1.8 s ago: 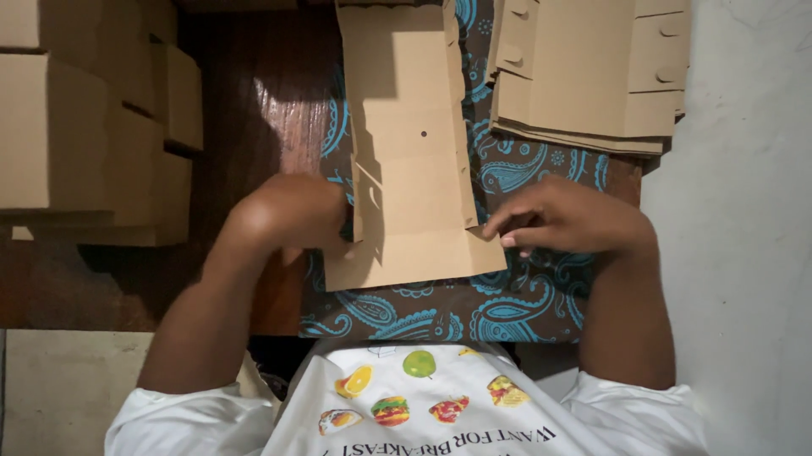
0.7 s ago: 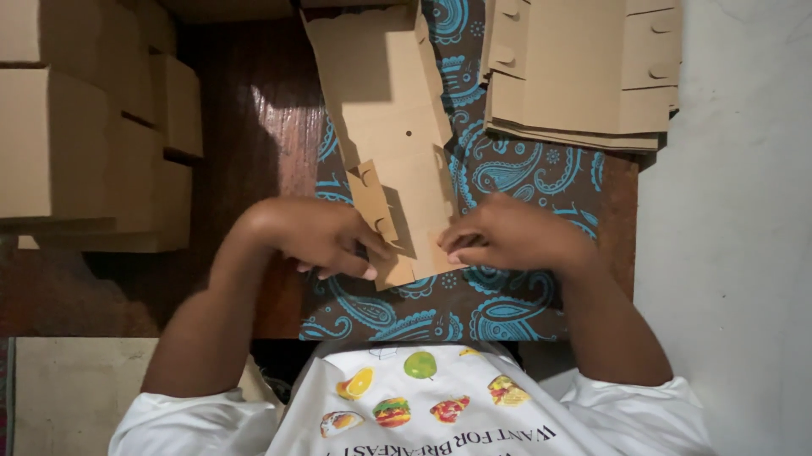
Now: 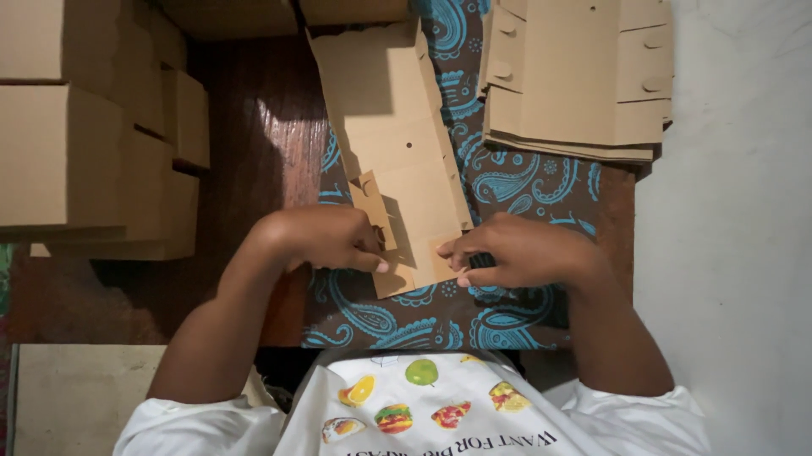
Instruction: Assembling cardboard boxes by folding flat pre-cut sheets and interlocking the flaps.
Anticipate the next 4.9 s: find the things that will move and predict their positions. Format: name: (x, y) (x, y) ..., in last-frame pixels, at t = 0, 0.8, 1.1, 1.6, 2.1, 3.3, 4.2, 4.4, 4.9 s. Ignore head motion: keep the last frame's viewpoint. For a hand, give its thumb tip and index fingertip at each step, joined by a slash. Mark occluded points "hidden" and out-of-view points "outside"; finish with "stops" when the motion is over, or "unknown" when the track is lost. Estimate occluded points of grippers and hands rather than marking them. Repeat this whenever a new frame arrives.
brown pre-cut cardboard box sheet: (396, 157) (394, 165) (403, 171) (401, 185) (408, 174) (403, 177) (397, 189) stops
left hand: (380, 255)/(377, 265) (367, 250)/(364, 260) (388, 195)/(387, 190) (378, 143)/(364, 155) (367, 119)/(362, 93) (393, 118)/(373, 77) (397, 143)/(358, 115) (398, 141)/(359, 114) (401, 143)/(368, 107)
right hand: (457, 280)/(451, 272) (479, 193)/(473, 174) (476, 215)/(469, 203) (471, 205)/(458, 192) (417, 105)/(436, 90) (390, 113)/(415, 63) (401, 100)/(421, 50) (398, 101)/(419, 54) (399, 106)/(416, 48)

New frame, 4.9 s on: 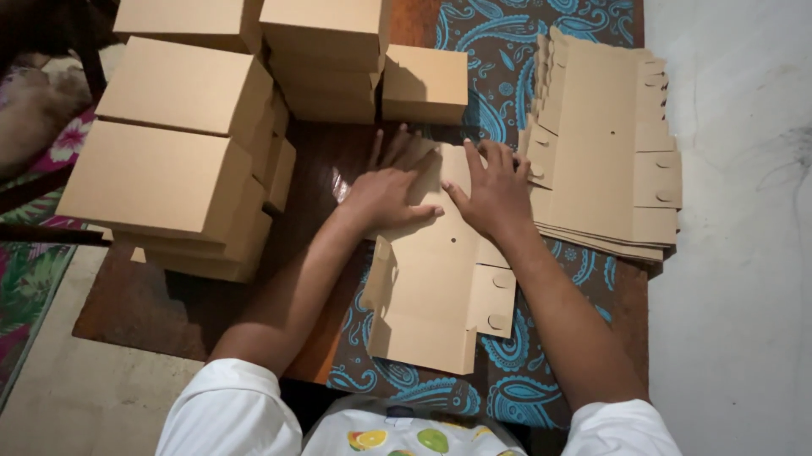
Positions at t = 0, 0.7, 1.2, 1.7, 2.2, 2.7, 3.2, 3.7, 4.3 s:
left hand: (451, 212)/(424, 182) (470, 209)/(477, 202) (484, 193)/(482, 169) (441, 230)/(453, 187) (466, 186)/(462, 184) (467, 195)/(476, 164) (473, 199)/(482, 158) (482, 206)/(493, 173) (481, 206)/(495, 174)
right hand: (448, 185)/(469, 144) (459, 188)/(471, 155) (475, 168)/(473, 139) (455, 190)/(469, 141) (469, 184)/(469, 145) (489, 170)/(486, 147) (493, 165)/(493, 145) (504, 157)/(498, 152) (507, 157)/(503, 148)

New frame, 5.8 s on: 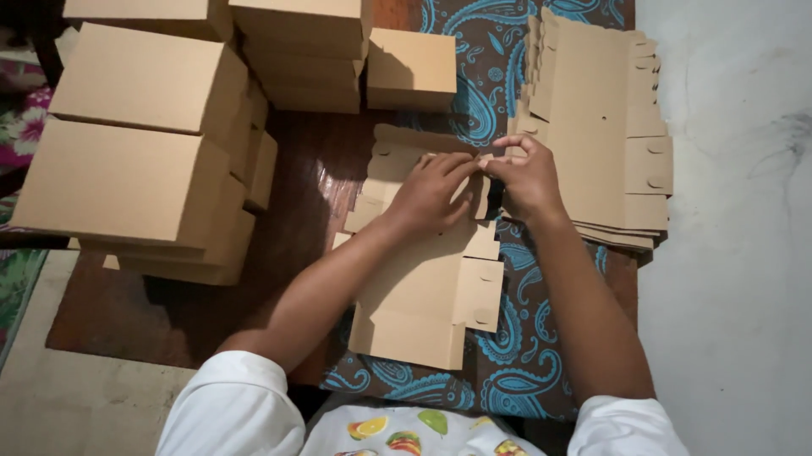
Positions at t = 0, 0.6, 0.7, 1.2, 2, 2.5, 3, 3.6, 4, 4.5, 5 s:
left hand: (469, 197)/(482, 164) (482, 207)/(489, 175) (477, 198)/(483, 171) (480, 205)/(488, 175) (474, 195)/(484, 179) (474, 195)/(481, 175) (422, 158)/(417, 142) (403, 173)/(388, 147) (399, 154)/(391, 138) (386, 156)/(394, 134) (388, 155)/(379, 140)
right hand: (483, 165)/(494, 144) (480, 162)/(490, 145) (480, 163)/(490, 147) (482, 170)/(486, 152) (490, 153)/(483, 155) (483, 158)/(480, 158) (494, 164)/(491, 154) (427, 204)/(421, 164) (408, 201)/(405, 168) (401, 177)/(409, 146) (400, 184)/(404, 149)

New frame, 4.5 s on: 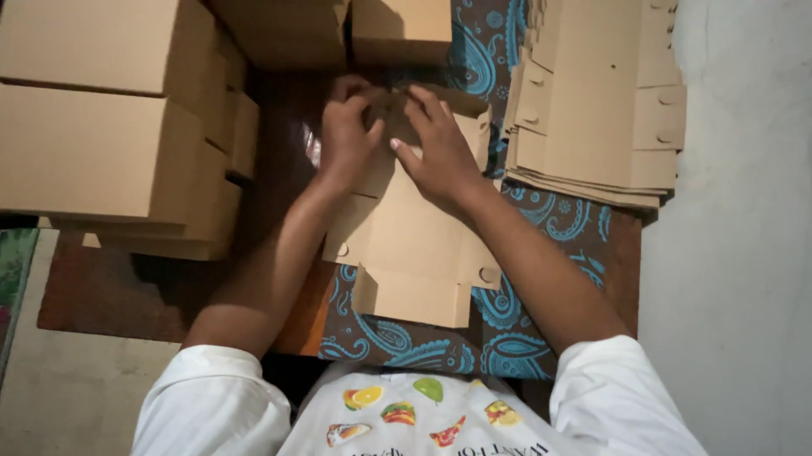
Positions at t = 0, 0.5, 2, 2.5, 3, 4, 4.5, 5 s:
left hand: (377, 118)/(385, 93) (379, 116)/(368, 100) (376, 103)/(380, 89) (375, 103)/(378, 90) (373, 102)/(376, 94) (370, 103)/(373, 91) (380, 102)/(377, 94) (379, 98)/(378, 96)
right hand: (394, 140)/(402, 106) (393, 149)/(396, 109) (395, 149)/(391, 106) (395, 143)/(390, 103) (398, 138)/(401, 105) (398, 134)/(402, 102) (399, 116)/(401, 110) (395, 120)/(398, 111)

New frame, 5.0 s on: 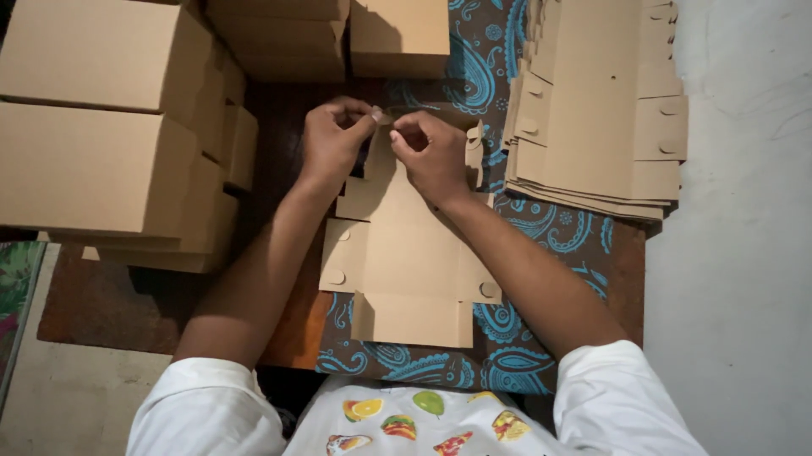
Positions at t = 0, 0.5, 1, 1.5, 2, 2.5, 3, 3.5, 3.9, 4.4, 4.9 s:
brown pre-cut cardboard box sheet: (416, 225) (415, 221) (414, 221) (415, 221) (416, 220) (418, 223) (421, 205) (421, 174) (421, 171) (411, 163) (411, 169)
left hand: (376, 112)/(375, 109) (383, 116)/(380, 117) (381, 122)/(383, 120) (378, 116)/(380, 113) (380, 118)/(379, 117) (380, 119)/(378, 120) (372, 109)/(363, 94) (378, 118)/(346, 70) (413, 173)/(421, 162) (416, 208)/(417, 185) (421, 229)/(433, 224)
right hand: (392, 133)/(394, 124) (389, 132)/(387, 127) (391, 129)/(383, 112) (387, 135)/(383, 115) (389, 157)/(389, 126) (401, 185)/(388, 174) (499, 118)/(472, 116) (501, 109)/(485, 58) (481, 99)/(491, 82) (477, 114)/(456, 81) (488, 110)/(467, 78)

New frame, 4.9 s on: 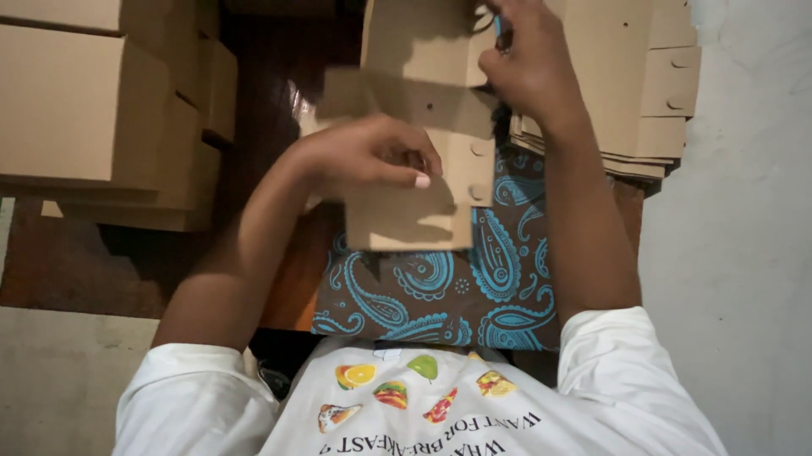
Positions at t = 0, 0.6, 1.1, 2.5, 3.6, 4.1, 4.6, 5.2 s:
brown pre-cut cardboard box sheet: (412, 119) (391, 114) (390, 106) (394, 106) (399, 103) (399, 102) (398, 101) (403, 105)
left hand: (427, 183)/(439, 178) (443, 165)/(443, 121) (437, 157)/(447, 92) (435, 163)/(458, 109) (439, 168)/(461, 122) (438, 176)/(453, 133) (455, 159)/(442, 166) (460, 214)/(434, 195)
right hand: (499, 52)/(478, 12) (465, 75)/(452, 25) (472, 98)/(475, 72) (454, 114)/(466, 98) (468, 114)/(464, 102) (451, 112)/(463, 110) (452, 150)/(444, 117) (477, 145)/(469, 142)

